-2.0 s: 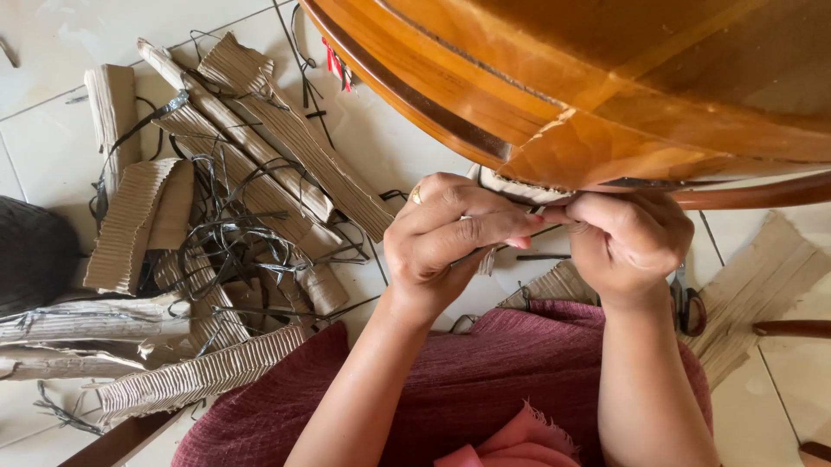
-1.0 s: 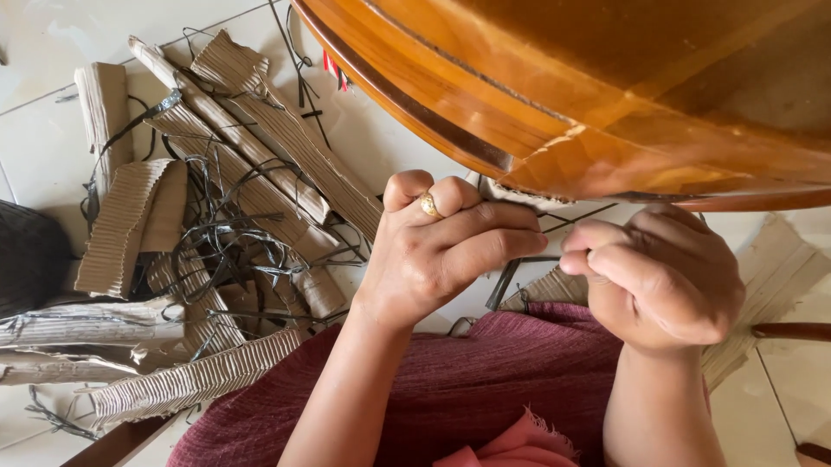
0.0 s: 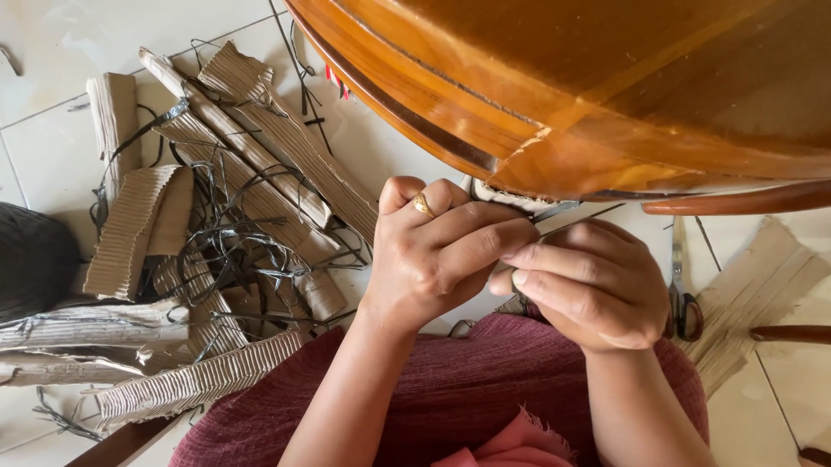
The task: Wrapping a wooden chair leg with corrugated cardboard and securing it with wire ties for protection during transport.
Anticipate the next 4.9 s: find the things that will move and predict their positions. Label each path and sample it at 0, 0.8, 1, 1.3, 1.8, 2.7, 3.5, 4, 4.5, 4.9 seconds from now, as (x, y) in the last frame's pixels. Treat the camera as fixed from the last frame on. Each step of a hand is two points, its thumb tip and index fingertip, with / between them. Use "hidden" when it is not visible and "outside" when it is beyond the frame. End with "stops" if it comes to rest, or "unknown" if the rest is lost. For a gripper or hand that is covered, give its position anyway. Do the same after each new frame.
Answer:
black plastic tie: (535, 218) (526, 223) (529, 226) (532, 223) (526, 225) (534, 220) (533, 218) (526, 213) (505, 204) (505, 204)
left hand: (524, 227)/(531, 224) (514, 230)/(521, 229) (518, 234)/(525, 231) (497, 234)/(520, 229) (505, 242)/(510, 223) (517, 243)/(492, 212) (486, 214)/(476, 245) (484, 213)/(477, 247) (438, 397)/(421, 382) (466, 396)/(463, 362)
right hand: (492, 270)/(519, 277) (550, 215)/(544, 213) (546, 215)/(546, 213) (557, 219)/(549, 221) (540, 220)/(539, 227) (543, 237)/(542, 225) (573, 210)/(577, 207) (580, 202)/(578, 188) (473, 325)/(480, 307) (384, 307)/(378, 281)

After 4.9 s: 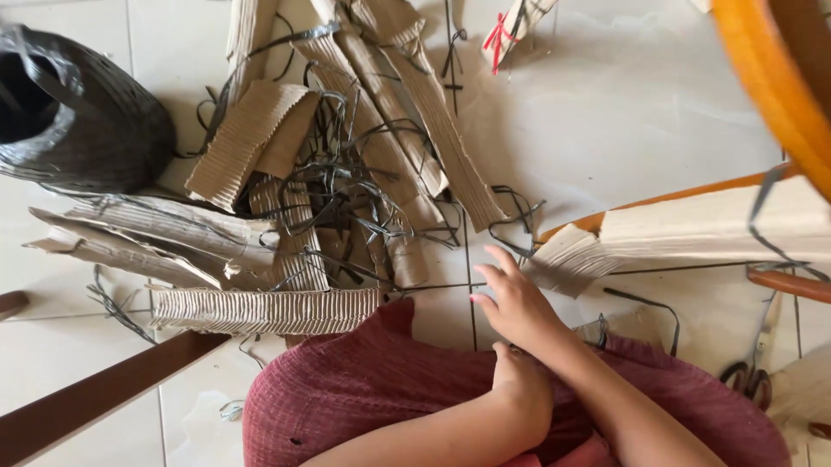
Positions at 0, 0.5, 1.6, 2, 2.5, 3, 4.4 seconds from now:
black plastic tie: (512, 244) (512, 244) (521, 229) (588, 194) (574, 213) (653, 298) (634, 288)
left hand: (536, 412)/(533, 375) (529, 399)/(520, 374) (536, 256)/(532, 227) (644, 213)/(654, 181) (588, 239)/(586, 236) (683, 334)/(692, 321) (678, 289)/(697, 282)
right hand: (480, 300)/(482, 272) (470, 284)/(477, 233) (803, 287)/(810, 283) (692, 238)/(702, 237) (686, 260)/(685, 265) (690, 334)/(676, 337) (691, 300)/(675, 310)

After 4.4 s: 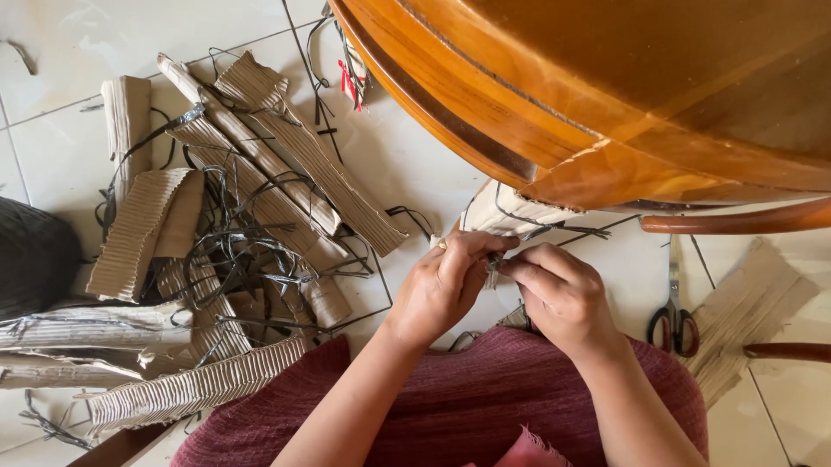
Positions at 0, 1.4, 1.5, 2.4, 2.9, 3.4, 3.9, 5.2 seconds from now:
black plastic tie: (496, 262) (498, 252) (497, 248) (520, 243) (516, 251) (509, 253) (501, 248) (500, 249)
left hand: (487, 255)/(494, 244) (433, 255)/(445, 268) (427, 250)/(435, 261) (513, 253)/(517, 244) (502, 256)/(512, 252) (504, 252)/(505, 250) (506, 255)/(502, 250) (487, 253)/(491, 253)
right hand: (516, 260)/(503, 273) (522, 243)/(531, 248) (529, 237)/(544, 246) (566, 220)/(561, 239) (519, 291)/(516, 280) (517, 253)/(522, 258) (502, 249)/(529, 245) (500, 252)/(517, 252)

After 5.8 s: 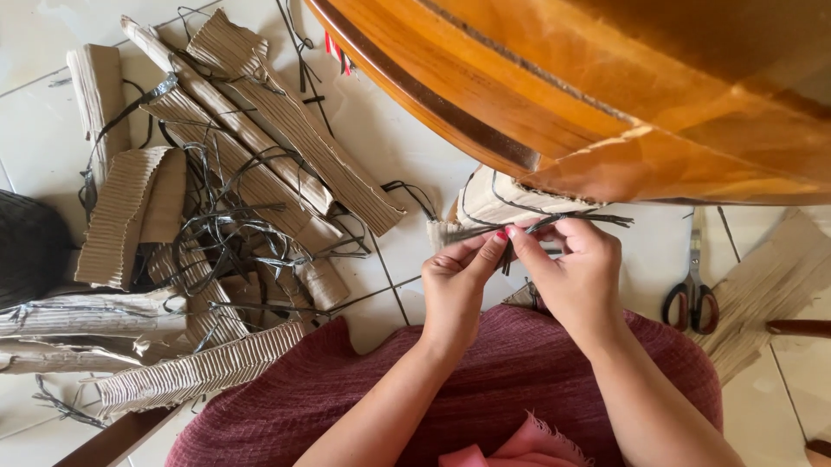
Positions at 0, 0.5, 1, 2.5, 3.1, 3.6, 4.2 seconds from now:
left hand: (501, 237)/(501, 233) (509, 240)/(506, 234) (510, 243)/(505, 232) (507, 243)/(451, 260) (486, 232)/(437, 247) (490, 350)/(496, 315) (519, 291)/(534, 284)
right hand: (512, 231)/(523, 232) (511, 233)/(521, 235) (508, 233)/(518, 232) (527, 236)/(536, 258) (555, 213)/(549, 241) (606, 255)/(608, 252) (632, 301)/(623, 292)

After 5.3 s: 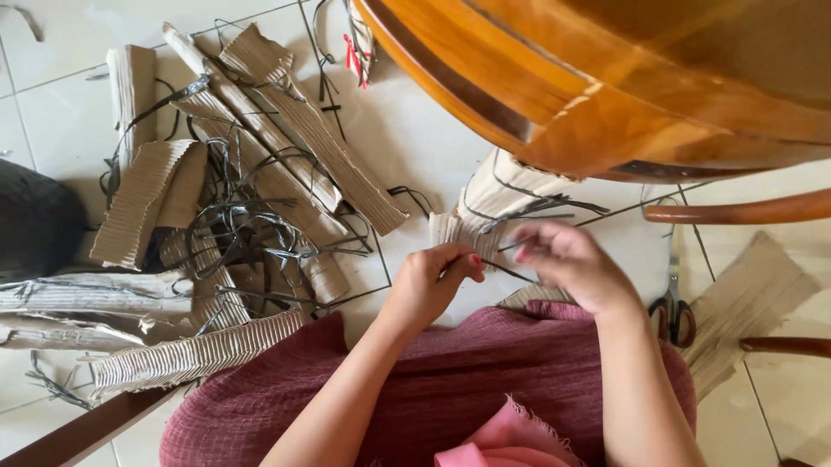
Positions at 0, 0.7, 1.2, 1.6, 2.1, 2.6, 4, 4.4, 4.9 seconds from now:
black plastic tie: (500, 266) (478, 232) (468, 239) (463, 188) (472, 175) (479, 173) (460, 239) (460, 231) (444, 182)
left hand: (473, 257)/(479, 266) (467, 238)/(442, 209) (443, 239)/(441, 227) (444, 237)/(447, 241) (441, 217)/(458, 221) (448, 207)/(443, 206) (459, 243)/(442, 226) (485, 234)/(460, 206) (483, 220)/(468, 197)
right hand: (527, 245)/(527, 252) (523, 231)/(540, 237) (502, 246)/(509, 250) (498, 231)/(500, 230) (509, 233)/(510, 222) (500, 242)/(513, 236) (567, 236)/(579, 238) (559, 212)/(572, 221) (539, 206)/(545, 202)

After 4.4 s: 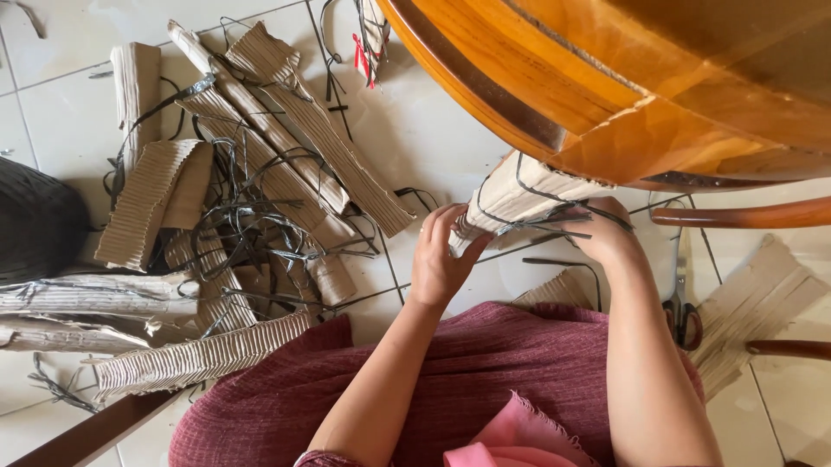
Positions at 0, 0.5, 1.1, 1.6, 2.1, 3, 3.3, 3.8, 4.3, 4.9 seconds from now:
black plastic tie: (461, 231) (445, 181) (447, 163) (457, 198) (447, 242) (486, 258) (486, 260) (491, 265) (507, 259) (494, 254)
left hand: (486, 234)/(462, 206) (485, 220)/(470, 197) (439, 193)/(446, 172) (436, 187)/(451, 164) (407, 226)/(412, 205) (491, 252)/(495, 248) (492, 249)/(502, 248) (497, 266)/(504, 267) (472, 254)/(477, 246) (474, 236)/(459, 225)
right hand: (560, 212)/(572, 221) (540, 206)/(545, 202) (522, 195)/(526, 195) (518, 196)/(521, 201) (529, 215)/(530, 233) (503, 291)/(501, 312) (487, 300)/(492, 319) (504, 235)/(499, 243) (500, 243)/(486, 253) (496, 275)/(495, 282)

